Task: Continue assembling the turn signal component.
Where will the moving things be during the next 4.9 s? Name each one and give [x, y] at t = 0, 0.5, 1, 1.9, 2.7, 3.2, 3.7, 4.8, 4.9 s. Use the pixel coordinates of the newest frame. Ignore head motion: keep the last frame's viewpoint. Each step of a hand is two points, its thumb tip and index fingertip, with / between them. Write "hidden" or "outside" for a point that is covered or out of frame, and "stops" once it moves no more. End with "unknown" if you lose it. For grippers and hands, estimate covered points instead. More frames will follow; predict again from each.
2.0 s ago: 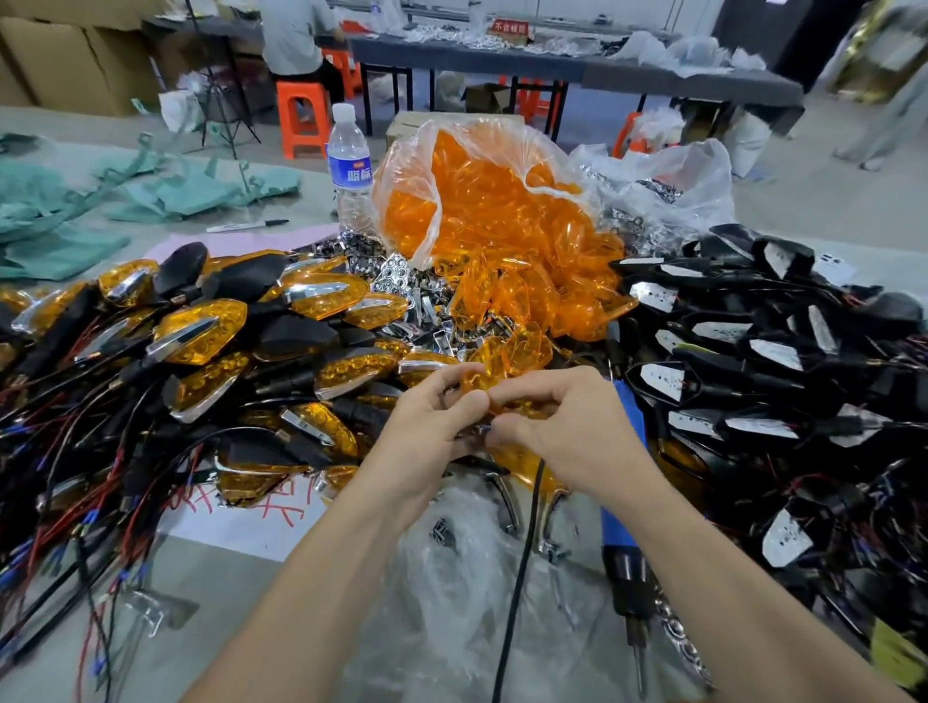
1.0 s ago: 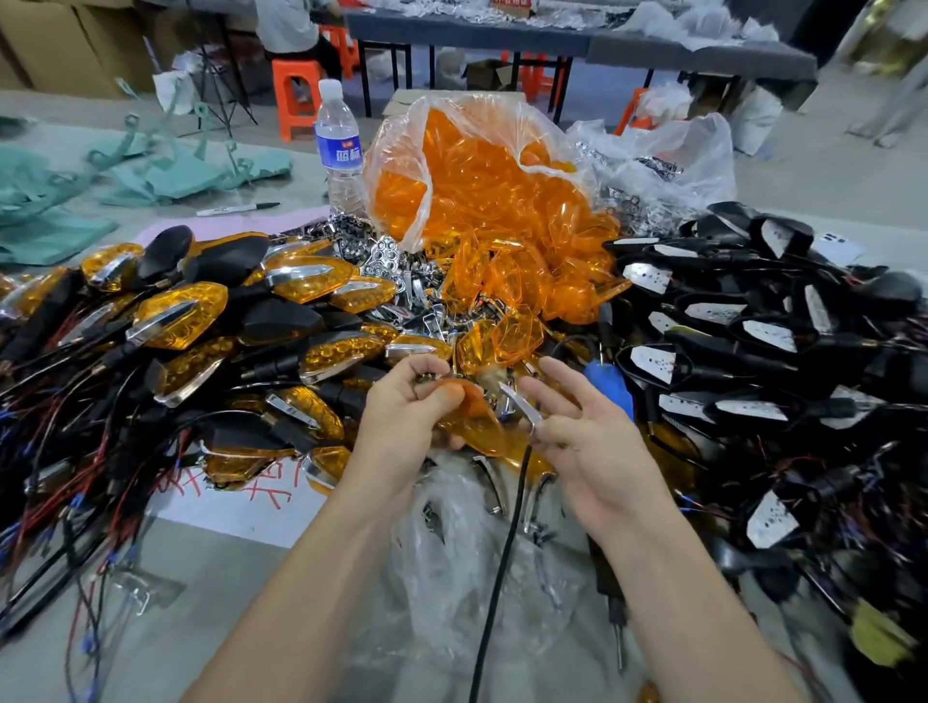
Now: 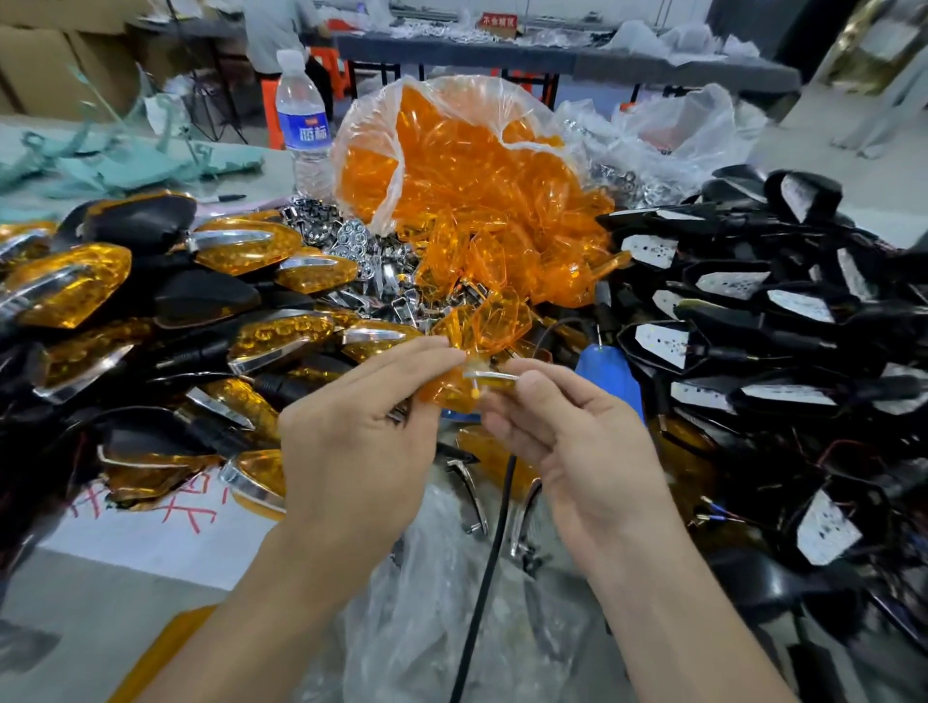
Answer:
amber turn signal lens: [450, 387] [461, 369] [457, 378] [454, 393] [447, 400] [446, 385] [447, 383] [459, 394] [461, 399]
chrome trim strip: [493, 377] [464, 403] [485, 394] stops
left hand: [427, 378]/[461, 343] [440, 403]/[425, 309] [453, 388]/[470, 337] [451, 402]/[455, 340] [445, 402]/[449, 345] [446, 408]/[444, 330] [447, 406]/[448, 328] [457, 402]/[461, 363] [458, 406]/[460, 365]
right hand: [516, 385]/[504, 371] [482, 423]/[480, 388] [496, 422]/[492, 400] [493, 415]/[474, 370] [481, 425]/[461, 386] [475, 423]/[468, 397] [480, 421]/[462, 395] [483, 422]/[481, 353] [479, 422]/[477, 355]

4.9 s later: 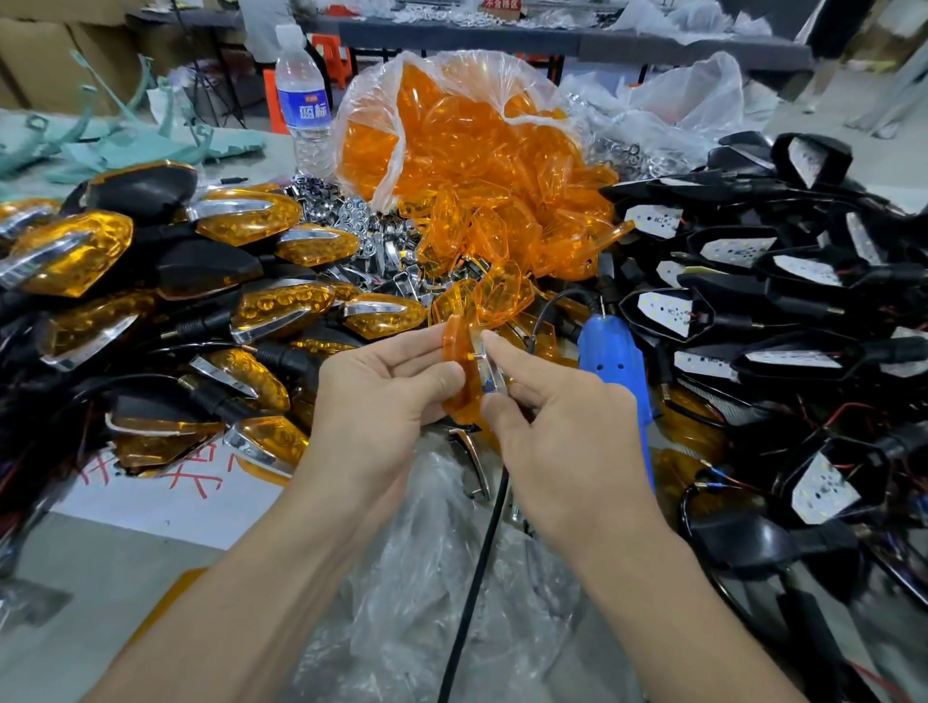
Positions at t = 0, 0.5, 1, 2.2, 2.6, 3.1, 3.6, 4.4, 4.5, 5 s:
amber turn signal lens: [461, 368] [470, 361] [463, 360] [468, 356] [473, 359] [473, 358] [472, 384] [474, 374] [470, 359] [465, 345]
chrome trim strip: [484, 367] [496, 366] [495, 366] [485, 376] [501, 369] [497, 379] [497, 389] [495, 388] [490, 376] [480, 353]
left hand: [458, 375]/[460, 334] [473, 366]/[470, 326] [459, 360]/[455, 326] [479, 375]/[483, 336] [475, 369]/[471, 333] [468, 365]/[476, 334] [468, 384]/[479, 348] [470, 373]/[478, 342] [465, 361]/[464, 332] [445, 349]/[454, 317]
right hand: [479, 391]/[476, 323] [510, 384]/[501, 369] [481, 382]/[490, 328] [480, 391]/[484, 344] [488, 385]/[486, 370] [486, 377]/[491, 423] [480, 399]/[502, 439] [477, 390]/[507, 431] [472, 377]/[487, 416] [474, 385]/[479, 357]

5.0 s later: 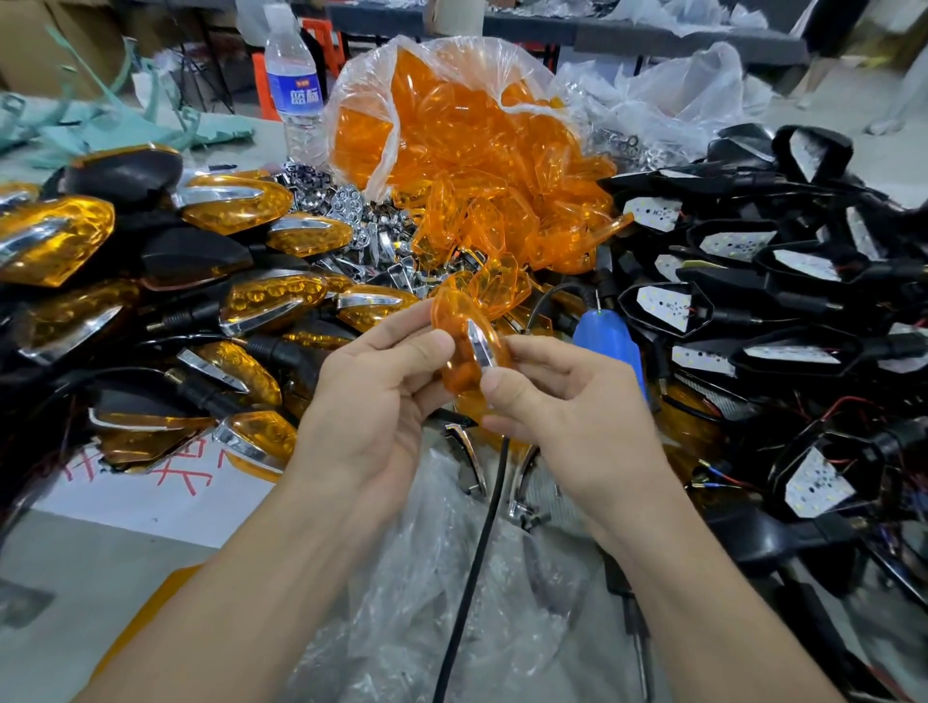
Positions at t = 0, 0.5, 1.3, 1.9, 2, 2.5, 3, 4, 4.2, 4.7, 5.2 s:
amber turn signal lens: [465, 339] [458, 368] [456, 360] [462, 368] [464, 375] [454, 343] [457, 348] [460, 351] [478, 349] [488, 365] [452, 397]
chrome trim strip: [481, 348] [476, 382] [483, 365] [505, 391] [502, 396] [496, 383] [499, 372] [508, 361] [507, 363] [484, 388] [477, 368]
left hand: [445, 343]/[454, 310] [476, 355]/[480, 367] [473, 360]/[467, 326] [510, 407]/[506, 334] [514, 411]/[508, 345] [485, 344]/[485, 301] [473, 343]/[489, 310] [514, 376]/[495, 329] [480, 337]/[502, 312] [484, 346]/[489, 310] [441, 333]/[455, 310]
right hand: [475, 380]/[481, 352] [475, 396]/[461, 374] [498, 373]/[502, 324] [504, 397]/[494, 347] [491, 404]/[492, 355] [486, 393]/[504, 373] [489, 382]/[516, 347] [493, 369]/[487, 332] [510, 375]/[504, 333] [490, 392]/[496, 409] [480, 366]/[509, 426]

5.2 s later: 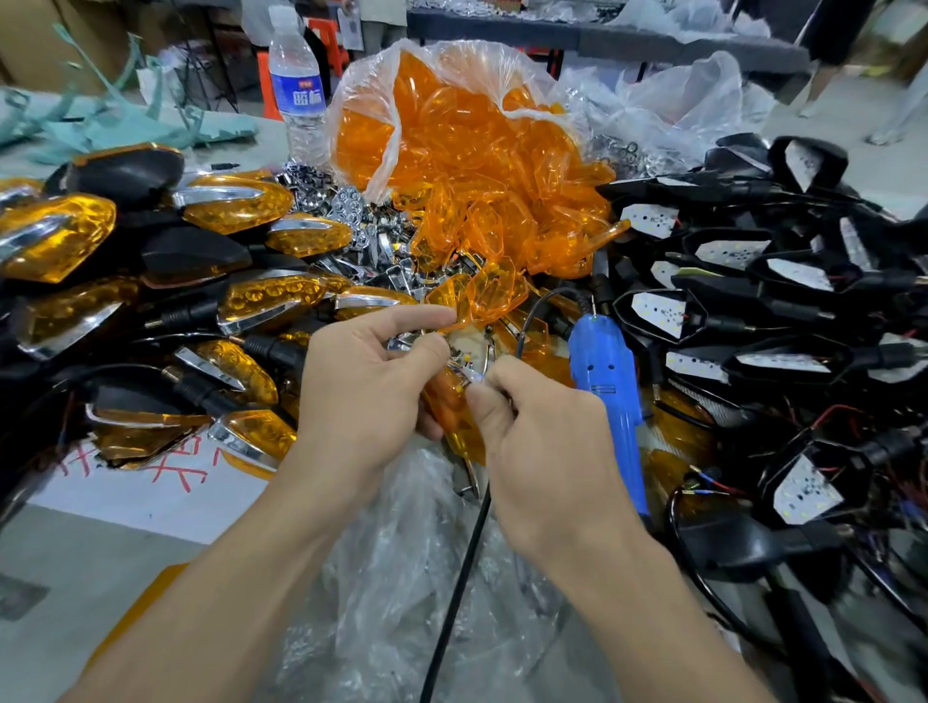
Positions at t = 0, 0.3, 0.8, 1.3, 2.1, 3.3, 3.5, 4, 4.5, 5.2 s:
amber turn signal lens: [447, 399] [397, 387] [410, 338] [437, 368] [472, 365] [462, 358] [457, 356] [466, 353] [457, 371] [431, 332]
chrome trim strip: [471, 371] [489, 411] [495, 368] [500, 328] [551, 321] [477, 380] [477, 364] [498, 379] [504, 383] hidden
left hand: [436, 336]/[451, 313] [381, 313]/[401, 286] [389, 322]/[373, 274] [426, 355]/[429, 307] [436, 359]/[455, 331] [463, 372]/[459, 333] [448, 360]/[446, 312] [490, 395]/[487, 307] [492, 393]/[498, 322] [453, 369]/[447, 308]
right hand: [474, 369]/[502, 428] [468, 397]/[474, 430] [502, 377]/[477, 369] [537, 323]/[518, 322] [553, 335]/[536, 308] [490, 384]/[473, 355] [502, 366]/[510, 320] [519, 377]/[504, 332] [503, 389]/[498, 339] [619, 328]/[607, 322]

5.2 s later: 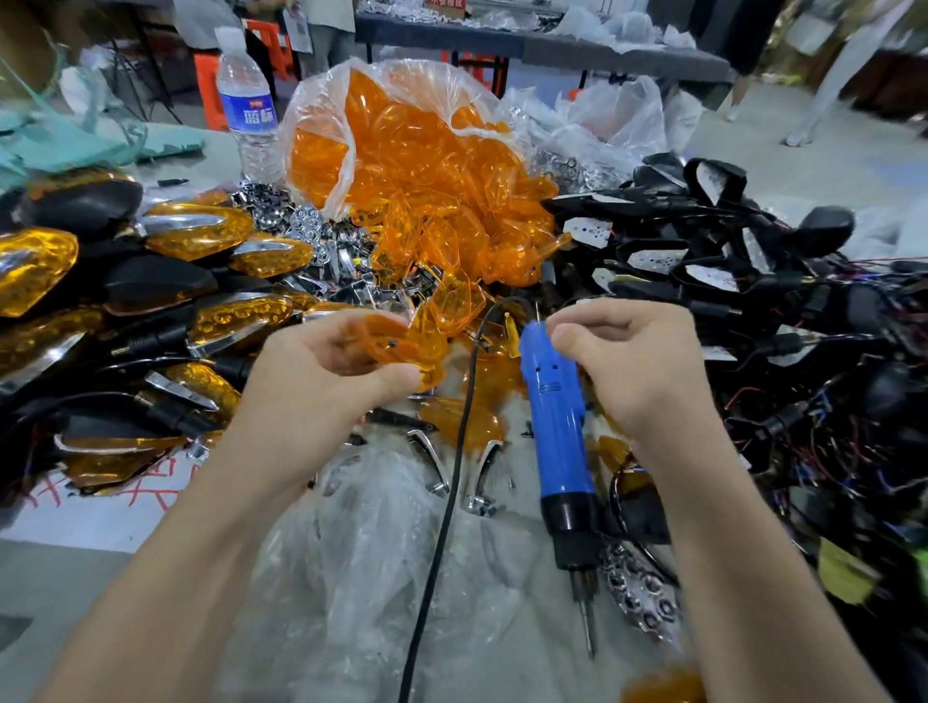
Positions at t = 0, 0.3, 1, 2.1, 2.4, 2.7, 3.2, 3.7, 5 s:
amber turn signal lens: [397, 345] [421, 405] [442, 413] hidden hidden hidden hidden hidden hidden
black signal housing with white LED board and cable: [600, 316] [600, 316] [600, 316] [328, 326] [418, 345] [428, 363] [412, 364] [382, 340] [420, 363]
left hand: [418, 377]/[410, 323] [419, 415]/[426, 367] [439, 353]/[464, 330] [326, 323]/[344, 318] [426, 343]/[457, 330] [420, 347]/[451, 335] [399, 326]/[416, 317] [361, 311]/[383, 317] [414, 339]/[448, 331]
right hand: [561, 332]/[550, 328] [622, 428]/[594, 388] [648, 353]/[620, 290] [387, 490]/[339, 456] [426, 338]/[398, 307] [418, 324]/[394, 347] [401, 318]/[371, 313] [335, 222]/[332, 230] [480, 352]/[496, 307]

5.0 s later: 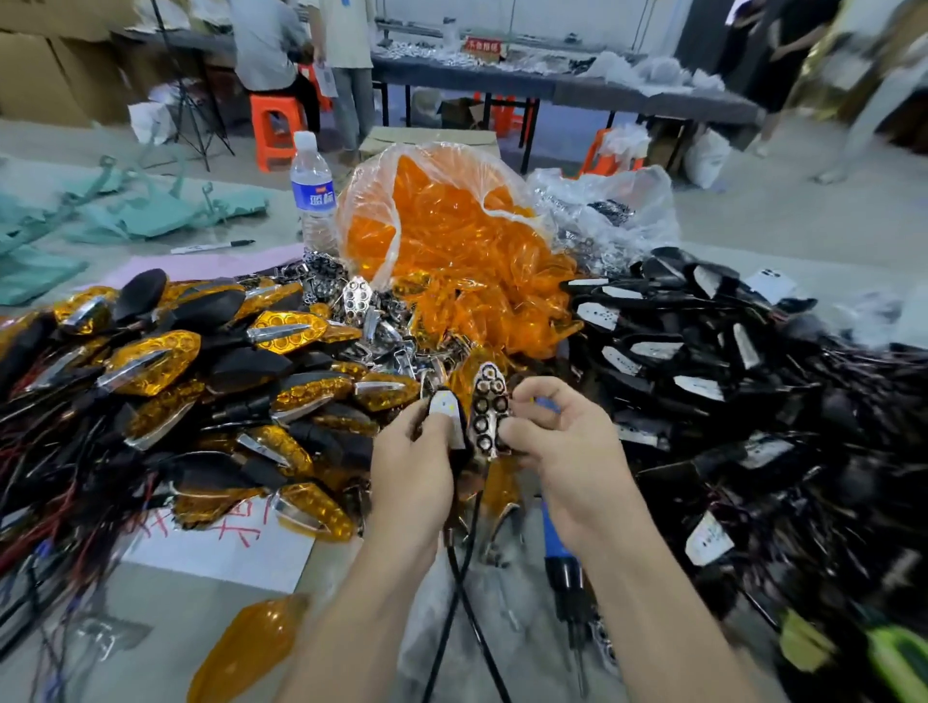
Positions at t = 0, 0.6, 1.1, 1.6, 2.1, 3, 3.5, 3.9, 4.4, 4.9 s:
black signal housing with white LED board and cable: [447, 423] [449, 438] [459, 438] [452, 440] [467, 459] [476, 452] [476, 465] [475, 468] [467, 472] [471, 463]
chrome multi-hole reflector: [489, 409] [459, 437] [531, 421] [505, 455] [479, 463] [484, 455] [483, 468] [482, 471] [473, 474] [478, 464]
left hand: [445, 419]/[472, 415] [452, 435]/[480, 433] [460, 441]/[484, 435] [462, 430]/[478, 450] [464, 424]/[511, 433] [445, 416]/[487, 392] [463, 419]/[491, 402] [478, 434]/[501, 413] [460, 418]/[494, 436] [473, 409]/[502, 426]
right hand: [497, 435]/[511, 403] [478, 465]/[474, 434] [535, 435]/[518, 442] [509, 471]/[514, 474] [491, 471]/[506, 469] [501, 477]/[489, 468] [490, 475]/[481, 470] [483, 482]/[489, 469] [482, 510]/[473, 454] [481, 487]/[477, 446]

